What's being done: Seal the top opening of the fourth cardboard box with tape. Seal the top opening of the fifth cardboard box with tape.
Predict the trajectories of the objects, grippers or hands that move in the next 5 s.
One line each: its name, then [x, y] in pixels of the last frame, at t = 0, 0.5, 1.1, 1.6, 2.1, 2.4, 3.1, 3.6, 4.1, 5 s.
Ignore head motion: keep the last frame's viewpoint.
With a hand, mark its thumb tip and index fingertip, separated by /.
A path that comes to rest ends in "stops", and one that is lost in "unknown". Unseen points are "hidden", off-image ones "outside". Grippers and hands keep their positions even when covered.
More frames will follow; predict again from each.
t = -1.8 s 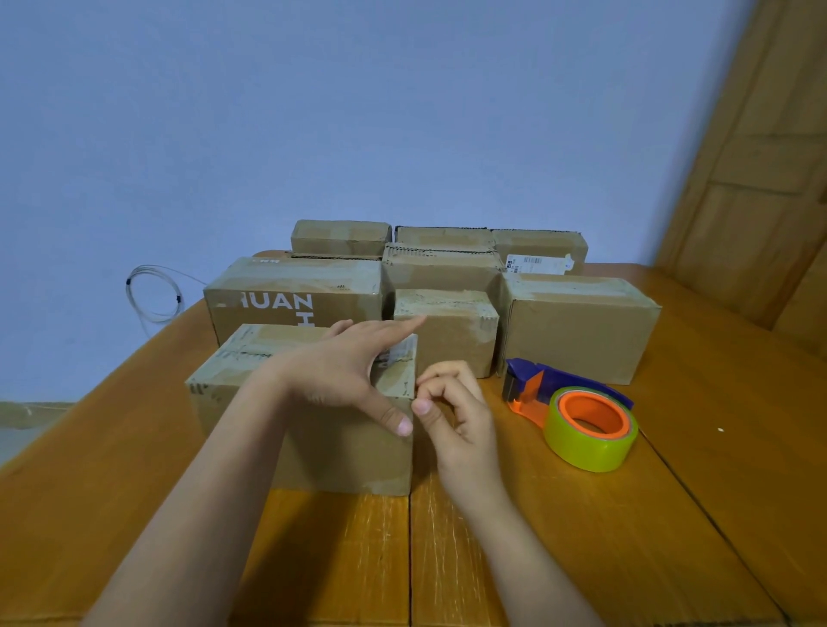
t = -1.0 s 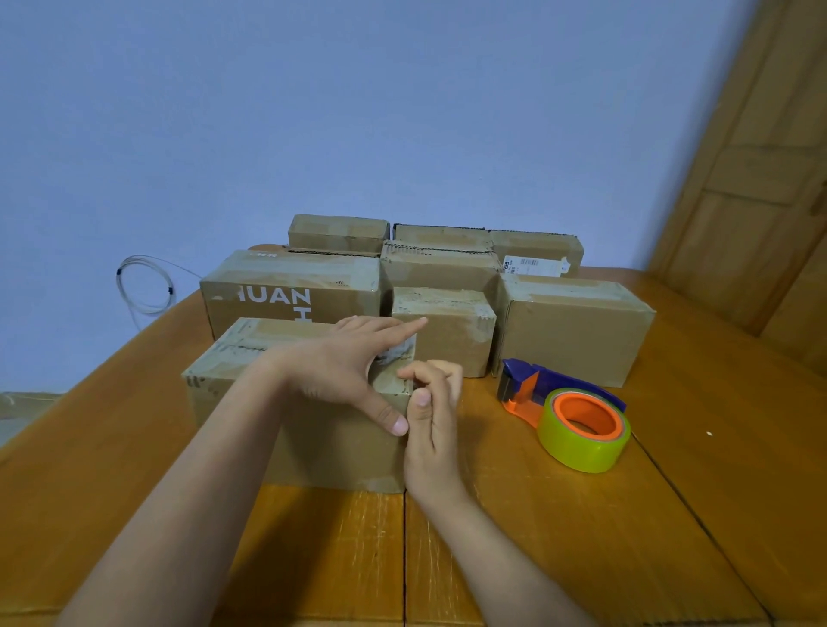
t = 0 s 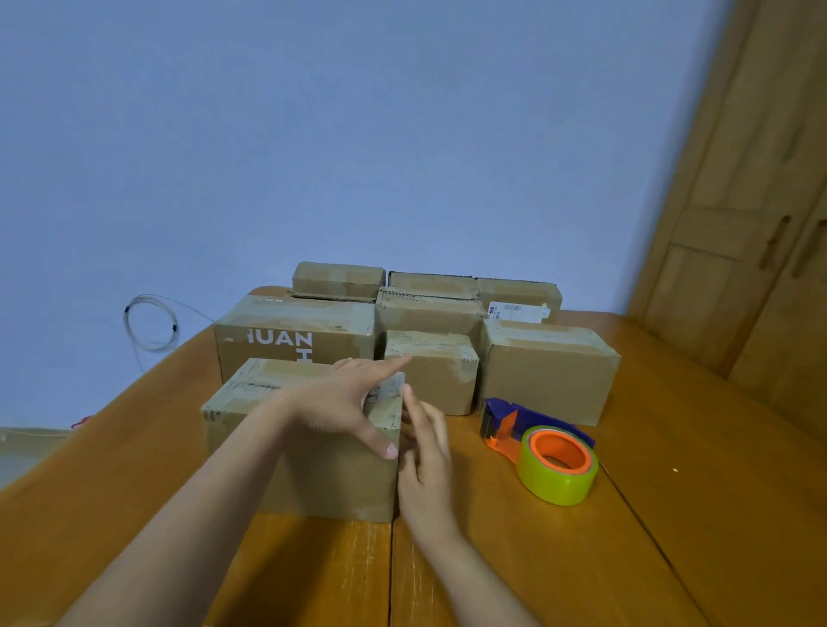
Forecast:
taped cardboard box with label remnant: [308, 440] [295, 451] [317, 458] [376, 411] [513, 285] [599, 247] [583, 211] [559, 252] [538, 298] [535, 305]
left hand: [405, 452]/[416, 354] [326, 401]/[331, 328] [325, 458]/[329, 375] [387, 402]/[381, 317] [515, 283]/[495, 205] [592, 248]/[562, 178] [584, 217]/[565, 170] [561, 255]/[548, 218] [545, 304]/[534, 274] [484, 282]/[464, 259]
right hand: [405, 446]/[402, 382] [309, 441]/[322, 366] [352, 450]/[348, 373] [417, 392]/[407, 315] [547, 273]/[529, 194] [624, 237]/[601, 165] [608, 211]/[593, 161] [581, 252]/[573, 211] [561, 304]/[555, 271] [513, 280]/[498, 276]

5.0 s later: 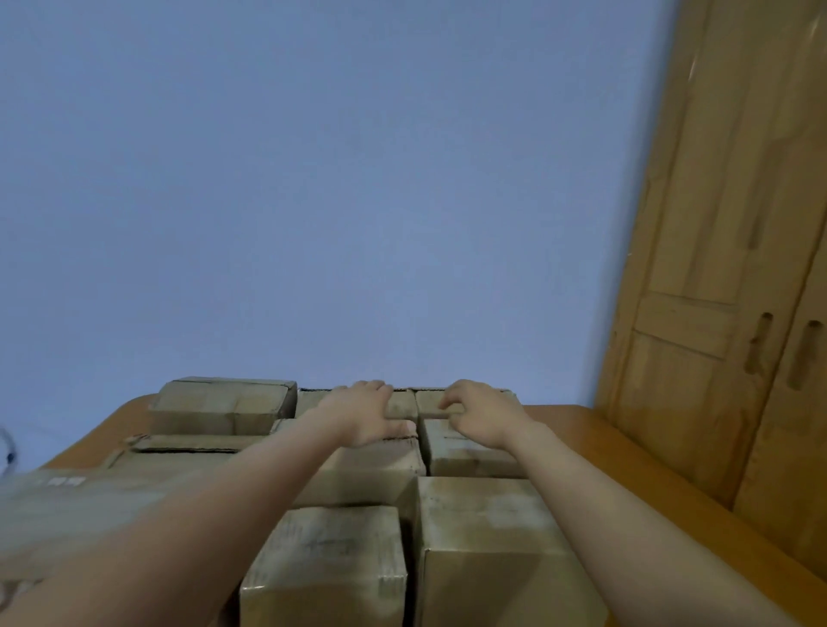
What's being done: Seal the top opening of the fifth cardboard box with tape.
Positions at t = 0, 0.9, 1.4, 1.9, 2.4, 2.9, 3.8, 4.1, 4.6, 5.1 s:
cardboard box with torn corrugated top: [355, 471] [339, 464] [341, 446] [335, 395] [232, 515] outside outside outside outside outside
blue and orange tape dispenser with yellow-green roll: outside outside outside outside outside outside outside outside [546, 606] [467, 621]
left hand: [416, 422]/[391, 380] [345, 481]/[344, 438] [351, 445]/[354, 401] [340, 417]/[327, 372] [313, 453]/[306, 358] outside outside outside outside outside
right hand: [457, 413]/[438, 402] [363, 482]/[364, 439] [370, 446]/[371, 403] [377, 385]/[380, 331] [328, 449]/[334, 348] outside outside/[470, 602] outside outside/[520, 583] outside/[398, 563]

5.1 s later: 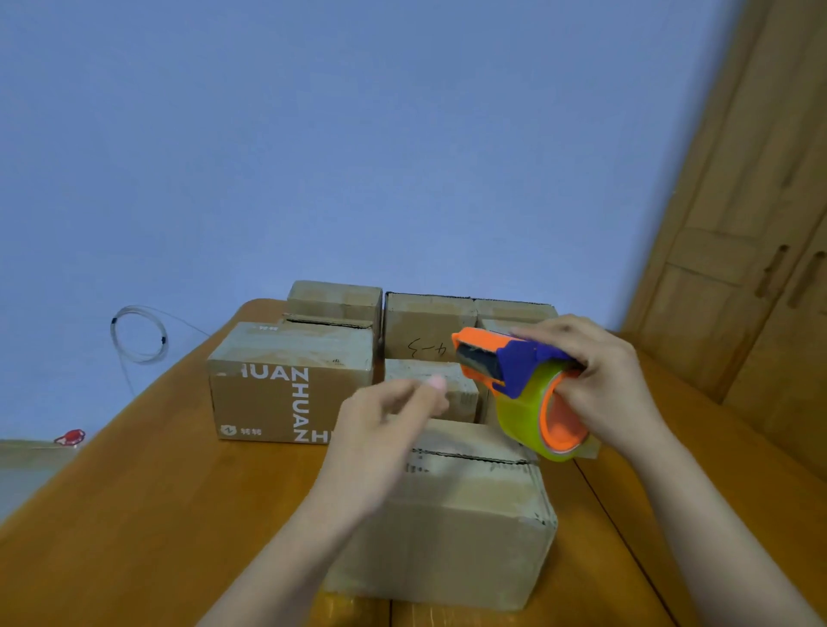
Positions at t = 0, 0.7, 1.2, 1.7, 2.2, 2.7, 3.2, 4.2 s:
cardboard box with torn corrugated top: [442, 511] [442, 511] [442, 511] [442, 511] [442, 511] [442, 511] [442, 511] [417, 501]
blue and orange tape dispenser with yellow-green roll: [527, 388] [534, 377] [567, 416] [655, 453] [648, 463] [610, 499] [602, 509] [572, 514]
left hand: [445, 372]/[456, 405] [458, 355]/[467, 385] [399, 375]/[399, 399] [320, 400]/[287, 427] [306, 427]/[278, 438] [301, 435]/[271, 454] [311, 465]/[306, 481] [370, 424]/[366, 393]
right hand: [569, 378]/[509, 327] [578, 365]/[524, 311] [593, 409]/[549, 358] [677, 453]/[629, 391] [677, 473]/[621, 402] [643, 519]/[591, 442] [642, 524]/[587, 457] [612, 545]/[564, 459]

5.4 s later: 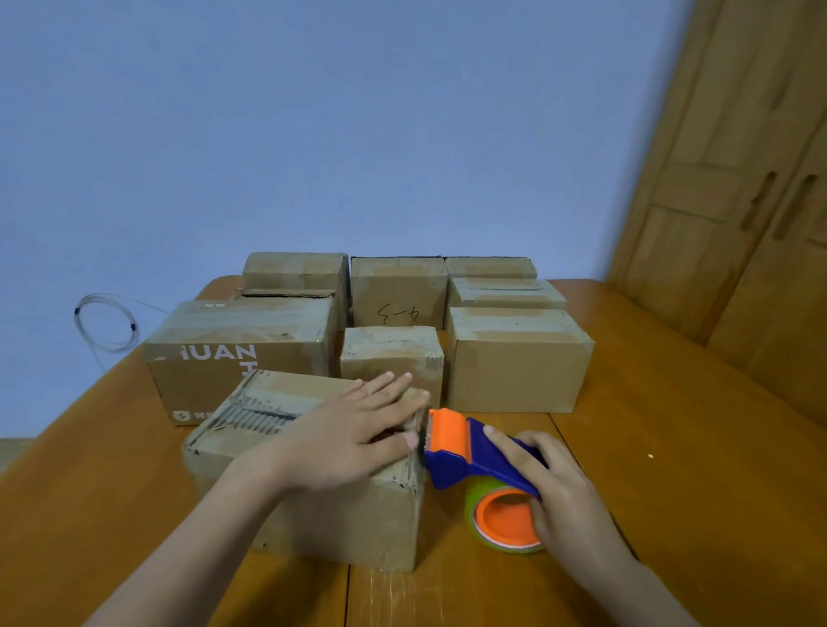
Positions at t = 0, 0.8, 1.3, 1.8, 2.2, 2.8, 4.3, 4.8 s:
blue and orange tape dispenser with yellow-green roll: [488, 474] [500, 478] [510, 481] [509, 497] [493, 478] [481, 456] [489, 411] [512, 395]
left hand: [426, 437]/[434, 382] [431, 472]/[448, 401] [433, 470]/[449, 403] [434, 476]/[450, 401] [440, 514]/[459, 414] [435, 502]/[427, 450] [430, 514]/[421, 481] [425, 515]/[427, 485]
right hand: [506, 521]/[488, 426] [519, 534]/[501, 430] [534, 536]/[509, 432] [545, 559]/[506, 453] [523, 519]/[479, 435] [512, 443]/[459, 412] [531, 420]/[501, 359] [547, 407]/[527, 344]

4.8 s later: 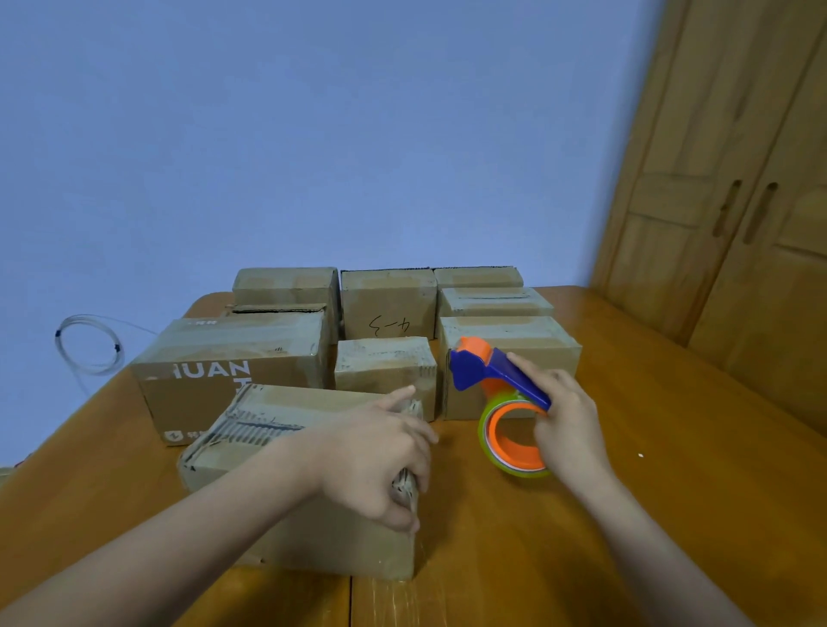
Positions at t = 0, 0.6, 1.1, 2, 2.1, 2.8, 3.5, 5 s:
cardboard box with torn corrugated top: [308, 481] [310, 481] [306, 501] [316, 522] [331, 519] [373, 496] stops
blue and orange tape dispenser with yellow-green roll: [504, 401] [493, 389] [495, 367] [478, 361] [470, 365] [466, 343] [472, 337] [481, 347]
left hand: [425, 522]/[425, 494] [437, 511]/[427, 485] [427, 419]/[403, 426] [385, 482]/[389, 403] [397, 474]/[390, 401] [326, 328]/[358, 350] [383, 304]/[399, 331] [345, 287]/[433, 361]
right hand: [539, 411]/[517, 350] [520, 393]/[501, 336] [515, 368]/[499, 311] [509, 365]/[479, 306] [501, 367]/[468, 310] [513, 350]/[455, 286] [520, 343]/[464, 281] [523, 342]/[477, 288]

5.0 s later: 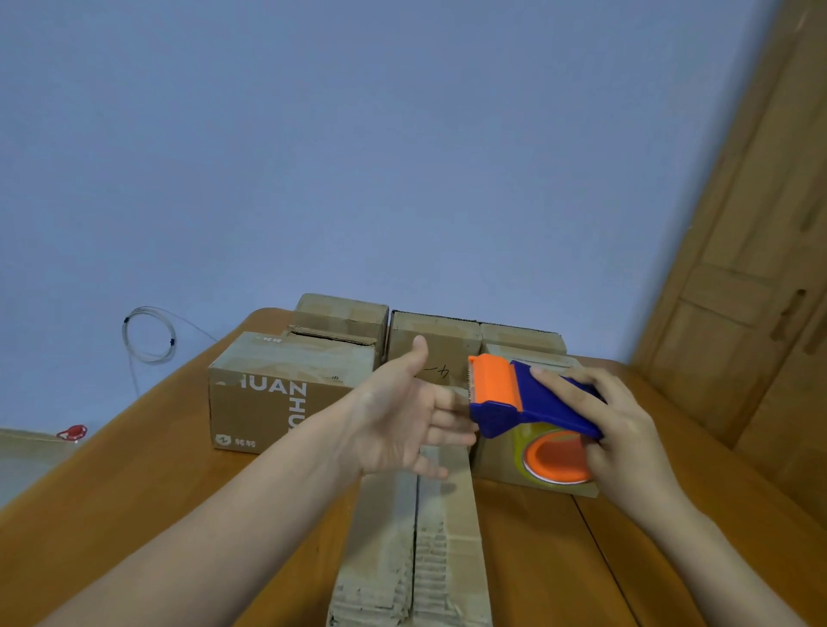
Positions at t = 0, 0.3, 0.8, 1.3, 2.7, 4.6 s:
blue and orange tape dispenser with yellow-green roll: [536, 416] [565, 420] [590, 401] [562, 408] [564, 436] [521, 487]
left hand: [421, 339]/[489, 421] [389, 337]/[424, 384] [481, 354]/[513, 406] [518, 333]/[517, 383] [363, 401]/[345, 431] [351, 453]/[359, 482]
right hand: [576, 419]/[542, 361] [603, 424]/[563, 364] [614, 418]/[588, 349] [588, 421]/[561, 357] [584, 439]/[549, 390] [534, 536]/[518, 434]

